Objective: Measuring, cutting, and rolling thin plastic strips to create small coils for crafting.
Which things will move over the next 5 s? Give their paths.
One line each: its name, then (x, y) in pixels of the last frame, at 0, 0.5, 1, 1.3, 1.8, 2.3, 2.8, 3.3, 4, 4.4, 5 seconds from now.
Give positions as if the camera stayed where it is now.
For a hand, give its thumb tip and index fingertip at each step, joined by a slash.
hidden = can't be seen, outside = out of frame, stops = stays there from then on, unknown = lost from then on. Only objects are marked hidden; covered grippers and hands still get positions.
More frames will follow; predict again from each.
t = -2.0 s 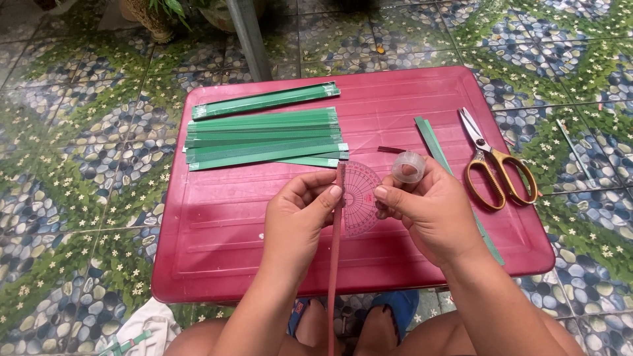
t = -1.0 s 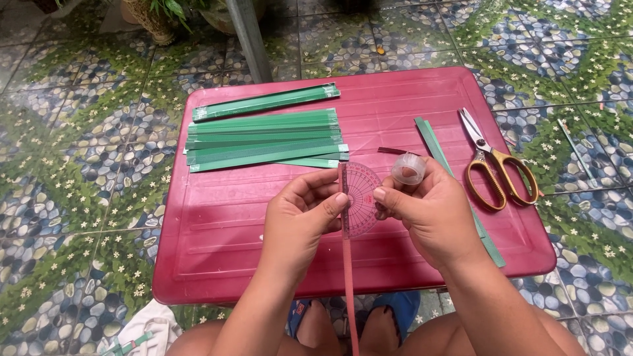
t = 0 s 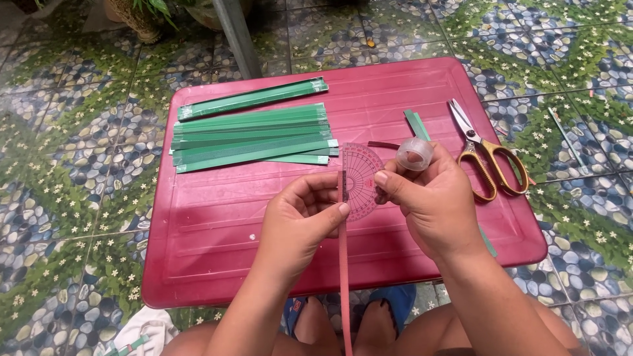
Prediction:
clear plastic protractor: (360, 181) (360, 173) (363, 170) stops
small roll of clear tape: (414, 154) (399, 159) (398, 161) (398, 161) (394, 164) stops
left hand: (350, 207)/(340, 179) (345, 200)/(338, 185) (346, 199)/(343, 189) (348, 199)/(344, 191) (346, 196)/(342, 189) (346, 195)/(342, 191) (346, 194)/(342, 190) (346, 196)/(342, 190) (346, 195)/(342, 189) (343, 192)/(343, 187) (341, 192)/(343, 187)
right hand: (377, 175)/(403, 158) (364, 187)/(391, 165) (363, 187)/(390, 168) (364, 187)/(391, 167) (356, 190)/(384, 169) stops

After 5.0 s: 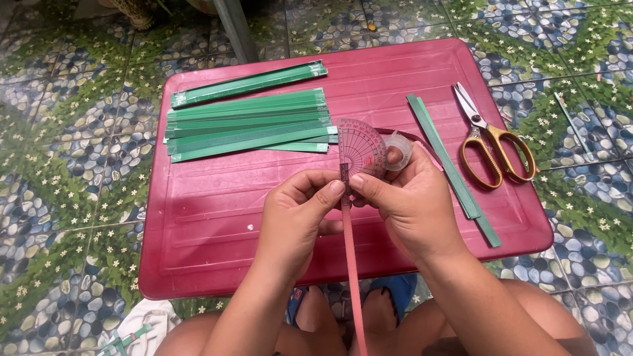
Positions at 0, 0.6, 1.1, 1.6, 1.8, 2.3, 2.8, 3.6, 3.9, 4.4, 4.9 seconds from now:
clear plastic protractor: (360, 155) (360, 155) (360, 155) (359, 156) (359, 155) (358, 155) (342, 149) (333, 148) (338, 147) stops
long red plastic strip: (351, 257) (352, 257) (352, 257) (353, 259) (354, 259) (354, 259) (344, 254) (339, 252) (341, 254) stops
small roll of clear tape: (396, 151) (396, 151) (396, 151) (396, 152) (395, 152) (395, 152) (392, 154) (352, 200) (352, 203) (351, 198) (356, 194)
left hand: (341, 180)/(343, 176) (340, 179)/(343, 175) (341, 180)/(343, 176) (340, 180)/(344, 176) (342, 180)/(345, 176) (345, 184)/(344, 177) (332, 182)/(329, 172) (321, 180)/(318, 168) (326, 182)/(323, 169) stops
right hand: (354, 176)/(387, 157) (354, 177)/(388, 159) (353, 177)/(386, 158) (353, 175)/(387, 156) (353, 175)/(387, 156) (354, 176)/(388, 159) (370, 169)/(389, 157) (356, 193)/(354, 214) (350, 195)/(352, 218) (349, 196)/(344, 199) (350, 197)/(354, 203)

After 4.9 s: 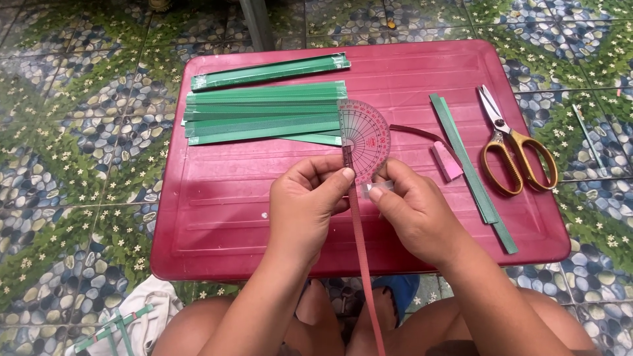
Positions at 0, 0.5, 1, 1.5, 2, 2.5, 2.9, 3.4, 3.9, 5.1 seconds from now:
clear plastic protractor: (365, 139) (370, 142) (371, 141) (372, 142) (372, 141) (372, 142) (373, 142) (373, 142) (374, 142) (376, 146)
left hand: (351, 172)/(347, 160) (359, 172)/(354, 160) (360, 172)/(354, 161) (360, 173)/(354, 161) stops
right hand: (372, 191)/(374, 197) (362, 191)/(366, 182) (364, 195)/(362, 177) (361, 196)/(364, 179) (362, 197)/(364, 180) (360, 197)/(363, 181) (363, 198)/(364, 179) (364, 198)/(364, 180) (362, 199)/(364, 181) (366, 196)/(357, 174)

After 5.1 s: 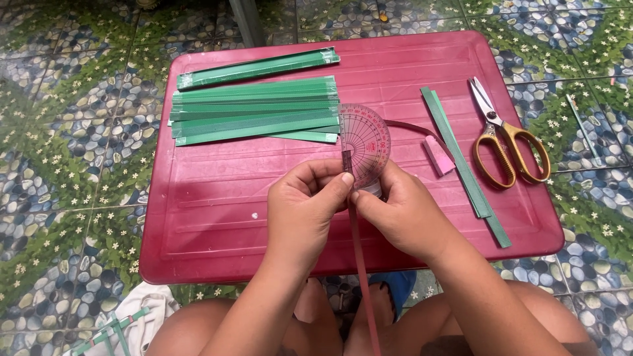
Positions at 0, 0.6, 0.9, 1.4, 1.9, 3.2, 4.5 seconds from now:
clear plastic protractor: (364, 143) (363, 144) (361, 143) (360, 140) (344, 151) stops
long red plastic strip: (358, 251) (358, 251) (355, 251) (353, 251) (350, 247) (338, 245) (326, 240)
left hand: (350, 175)/(347, 163) (350, 175)/(347, 163) (347, 174)/(343, 163) (347, 172)/(343, 162) (351, 188)/(341, 157) (347, 187)/(329, 141) (353, 182)/(336, 141)
right hand: (355, 194)/(346, 172) (356, 194)/(343, 173) (354, 197)/(341, 174) (353, 194)/(345, 183) (359, 189)/(354, 182) (358, 188)/(364, 185) (356, 184)/(367, 183)

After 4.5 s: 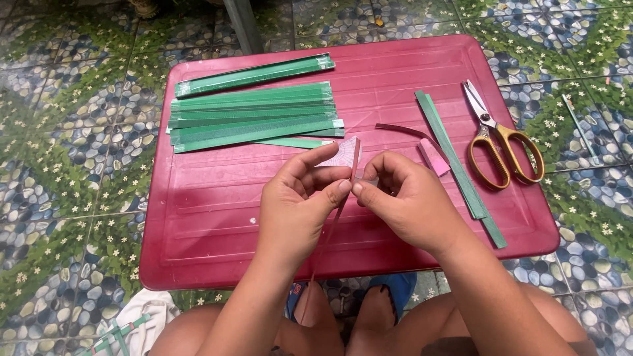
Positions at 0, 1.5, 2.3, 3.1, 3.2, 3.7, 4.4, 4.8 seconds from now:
long red plastic strip: (323, 243) (326, 241) (359, 160) (320, 236) stops
left hand: (349, 186)/(331, 145) (351, 179)/(338, 160) (342, 183)/(347, 176) (339, 181)/(343, 178) (339, 180)/(344, 177) (339, 180)/(346, 172) stops
right hand: (351, 187)/(362, 186) (359, 185)/(358, 184) (350, 188)/(361, 195) (360, 183)/(366, 191) stops

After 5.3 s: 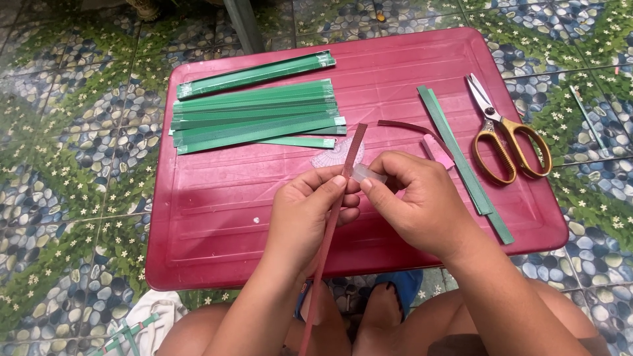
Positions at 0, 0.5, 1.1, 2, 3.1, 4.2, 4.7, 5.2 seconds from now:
long red plastic strip: (328, 234) (328, 234) (327, 233) (350, 160) (358, 156) (313, 277) (312, 268) (359, 161)
small roll of clear tape: (370, 175) (370, 175) (369, 176) (367, 181) (369, 178) (368, 184) (367, 189) (366, 189)
left hand: (342, 178)/(350, 170) (343, 179)/(349, 172) (340, 172)/(347, 173) (341, 172)/(345, 170) (348, 184)/(353, 168) (347, 178)/(353, 173) (349, 176)/(356, 179) (342, 179)/(351, 187)
right hand: (363, 179)/(367, 189) (362, 178)/(366, 188) (364, 181)/(369, 193) (362, 185)/(368, 195) (362, 183)/(370, 194) (358, 189)/(368, 200) (356, 195)/(370, 206) (356, 197)/(370, 206)

